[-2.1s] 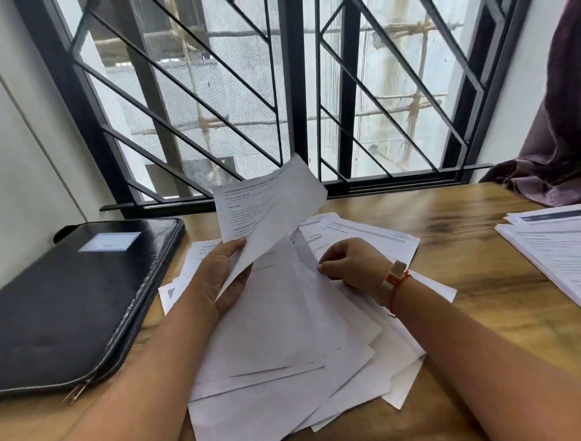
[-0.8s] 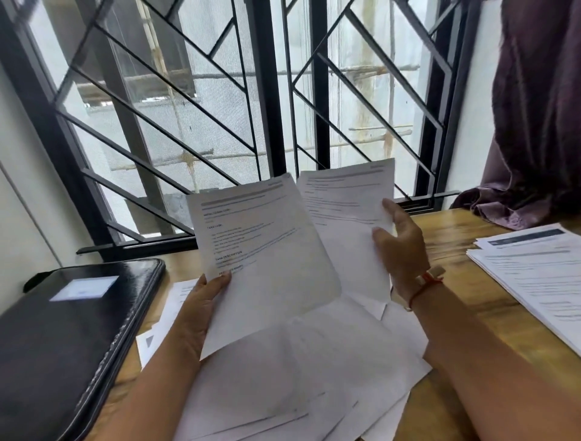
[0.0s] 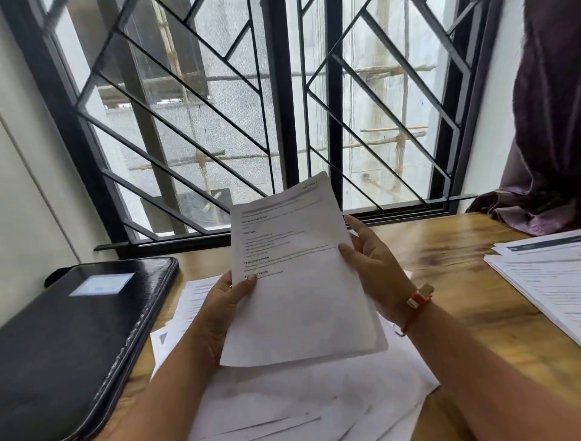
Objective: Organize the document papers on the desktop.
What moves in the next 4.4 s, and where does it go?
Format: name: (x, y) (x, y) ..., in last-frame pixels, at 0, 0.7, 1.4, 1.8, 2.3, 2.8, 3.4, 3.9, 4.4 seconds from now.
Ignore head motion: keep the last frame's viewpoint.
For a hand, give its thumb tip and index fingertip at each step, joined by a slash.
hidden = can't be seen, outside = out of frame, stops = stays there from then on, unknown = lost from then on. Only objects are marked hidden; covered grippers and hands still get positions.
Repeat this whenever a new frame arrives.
bundle of printed sheets: (295, 277) (228, 239) (241, 243) (262, 253) (271, 258) (285, 271) (302, 271) (224, 240) (225, 238)
printed white sheet: hidden (352, 350) (347, 345) (356, 275) (369, 231) (354, 246) (350, 241) hidden hidden
left hand: (257, 280)/(259, 267) (230, 271)/(238, 263) (233, 272)/(239, 265) (241, 274)/(242, 264) (245, 275)/(246, 261) (251, 276)/(251, 265) (262, 282)/(267, 272) (223, 267)/(234, 256) (218, 271)/(227, 259)
right hand: (340, 245)/(339, 217) (344, 263)/(345, 269) (340, 301)/(348, 286) (389, 233)/(390, 239) (417, 214)/(412, 210) (366, 234)/(358, 230) (353, 229)/(338, 220) (354, 246)/(346, 256) (314, 301)/(328, 303)

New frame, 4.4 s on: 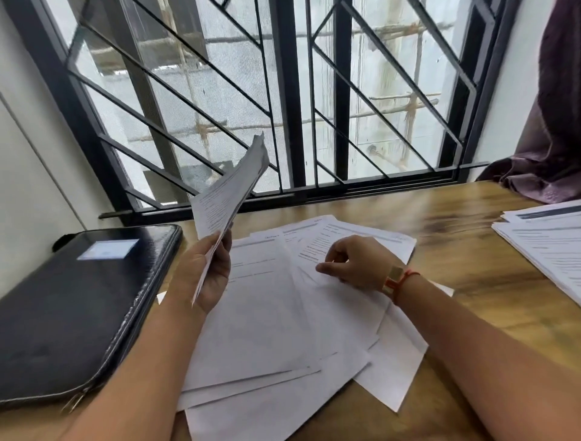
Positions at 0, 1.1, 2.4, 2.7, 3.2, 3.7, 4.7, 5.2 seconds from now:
bundle of printed sheets: (227, 202) (243, 203) (275, 231) (283, 231) (280, 237) (265, 212) (215, 197) (216, 199)
printed white sheet: (257, 314) (266, 305) (337, 198) (351, 232) hidden hidden hidden hidden
printed white sheet: hidden (276, 327) (276, 327) (276, 327) (276, 327) (276, 327) (284, 295) (297, 289)
left hand: (220, 234)/(229, 224) (229, 232)/(234, 227) (238, 235)/(241, 232) (245, 238)/(246, 234) (242, 231)/(241, 228) (237, 233)/(236, 223) (205, 227)/(208, 222) (205, 227)/(207, 220)
right hand: (317, 266)/(330, 268) (304, 273)/(311, 276) (350, 207)/(340, 209) (344, 208)/(333, 208) (325, 229)/(317, 219) (349, 198)/(325, 208) (322, 283)/(331, 257) (324, 248)/(325, 236)

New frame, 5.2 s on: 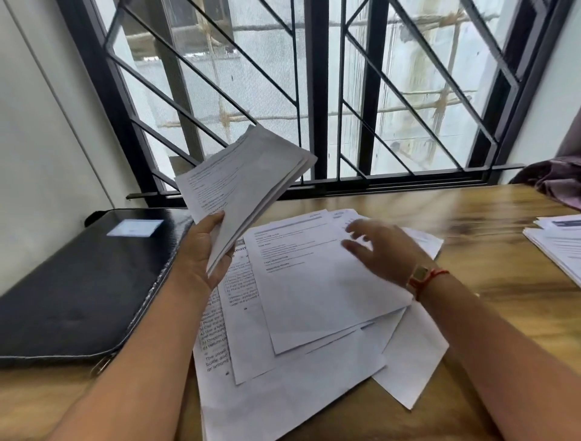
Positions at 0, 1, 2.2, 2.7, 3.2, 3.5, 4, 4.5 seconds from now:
bundle of printed sheets: (241, 185) (243, 187) (240, 188) (243, 189) (240, 188) (238, 186) (214, 172) (215, 174)
printed white sheet: (318, 277) (372, 284) (461, 271) stops
sheet titled Clean Glasses: (250, 314) (250, 314) (321, 315) (338, 316) (337, 320) (338, 318) (363, 319) (363, 319)
sheet titled Finalize Oil Bottle: (272, 396) (272, 396) (274, 345) (273, 310) (264, 305) (272, 270) (301, 230) (355, 190)
left hand: (228, 211)/(231, 205) (228, 211)/(231, 208) (225, 213)/(230, 207) (230, 212)/(233, 208) (228, 212)/(229, 208) (226, 211)/(225, 206) (208, 207)/(209, 198) (209, 207)/(210, 198)
right hand: (344, 240)/(346, 228) (302, 291)/(299, 267) (284, 352)/(266, 289) (276, 321)/(278, 272) (270, 367)/(254, 313) (274, 323)/(272, 324) (336, 219)/(336, 203) (362, 199)/(405, 147)

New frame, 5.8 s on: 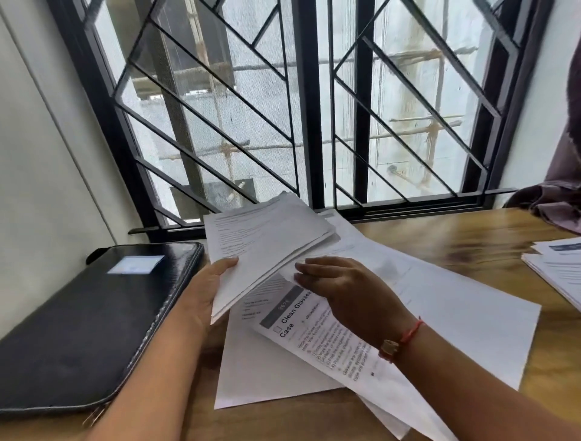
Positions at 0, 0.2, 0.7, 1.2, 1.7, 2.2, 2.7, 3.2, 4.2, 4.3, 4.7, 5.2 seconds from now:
bundle of printed sheets: (261, 246) (268, 246) (276, 263) (280, 255) (288, 250) (298, 231) (291, 223) (276, 220) (254, 230) (255, 230) (245, 229) (242, 227)
printed white sheet: (449, 309) (449, 309) (449, 309) (449, 309) (449, 309) (449, 309) (449, 309) (449, 309) (352, 343) (336, 345) (312, 348) (311, 344)
sheet titled Finalize Oil Bottle: (350, 250) (356, 250) (341, 261) (313, 287) hidden hidden hidden hidden hidden hidden hidden hidden
printed white sheet: (263, 355) (263, 355) (263, 355) (263, 355) (263, 355) (263, 355) (263, 355) (263, 355) (263, 355) (263, 355) (263, 355) (213, 350)
left hand: (244, 260)/(243, 258) (248, 264)/(251, 262) (248, 272)/(255, 273) (256, 276)/(262, 268) (258, 262)/(258, 248) (263, 255)/(265, 241) (266, 258)/(268, 245) (252, 253)/(247, 241) (243, 258)/(243, 248) (243, 257)/(243, 249) (235, 257)/(235, 248) (231, 256)/(233, 247)
right hand: (321, 289)/(295, 277) (317, 287)/(291, 283) (314, 300)/(282, 297) (290, 298)/(290, 297) (341, 255)/(359, 252) (350, 246)/(347, 238) (343, 252)/(341, 242) (358, 234)/(352, 244) (342, 298)/(349, 294) (334, 303)/(340, 297) (331, 300)/(340, 282) (315, 267)/(334, 273)

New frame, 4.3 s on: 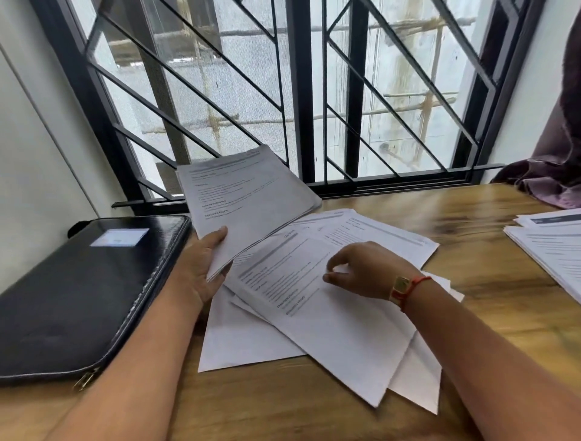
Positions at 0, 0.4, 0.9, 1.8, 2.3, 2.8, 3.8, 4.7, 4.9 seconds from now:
bundle of printed sheets: (243, 201) (232, 200) (229, 198) (219, 191) (224, 184) (222, 172) (297, 210) (306, 217) (311, 219)
printed white sheet: (322, 307) (301, 311) (313, 311) stops
printed white sheet: (243, 332) (243, 332) (245, 310) (253, 288) (303, 169) (306, 62) (363, 203) hidden hidden
left hand: (230, 229)/(231, 220) (222, 228)/(223, 220) (218, 227)/(221, 219) (212, 223)/(218, 216) (209, 216)/(216, 210) (207, 212)/(216, 201) (259, 239)/(264, 228) (273, 242)/(279, 228) (277, 245)/(278, 228)
right hand: (322, 273)/(328, 268) (319, 270)/(329, 253) (304, 239)/(323, 245) (300, 219)/(303, 233) (329, 136)/(324, 146) (406, 16)/(397, 18) (364, 122)/(354, 129) (352, 210)/(346, 201) (353, 211)/(350, 202)

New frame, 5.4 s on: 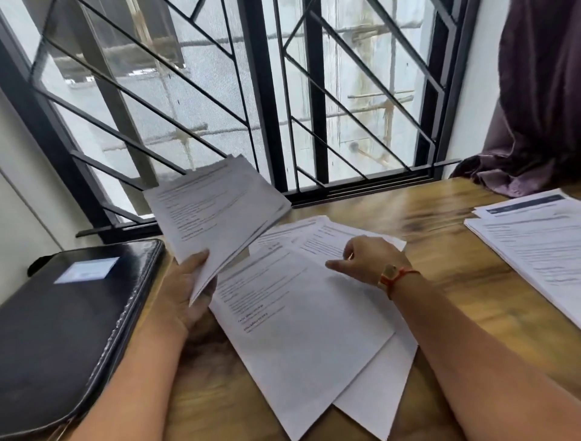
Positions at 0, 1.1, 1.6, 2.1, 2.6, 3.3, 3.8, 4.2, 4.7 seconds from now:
bundle of printed sheets: (216, 216) (214, 217) (209, 216) (203, 215) (204, 216) (221, 222) stops
printed white sheet: (300, 327) (286, 310) (293, 305) (287, 308) (273, 343) (266, 330) (267, 343) stops
sheet titled Clean Glasses: hidden (334, 330) (339, 310) (332, 263) (331, 291) (326, 349) (308, 397) stops
white sheet with dense print: (350, 246) (350, 246) (350, 246) (350, 246) (350, 246) (350, 246) (350, 246) (328, 268) (316, 278)
left hand: (212, 252)/(213, 240) (207, 248)/(202, 236) (205, 247)/(204, 235) (202, 247)/(201, 236) (202, 248)/(201, 240) (214, 252)/(216, 240) (214, 252)/(217, 239) (216, 253)/(217, 240) (214, 252)/(212, 238)
right hand: (327, 262)/(348, 265) (321, 242)/(337, 252) (327, 242)/(338, 235) (336, 231)/(325, 229) (306, 292)/(315, 267) (306, 266)/(317, 247) (307, 267)/(304, 244) (316, 263)/(325, 246) (321, 269)/(313, 244)

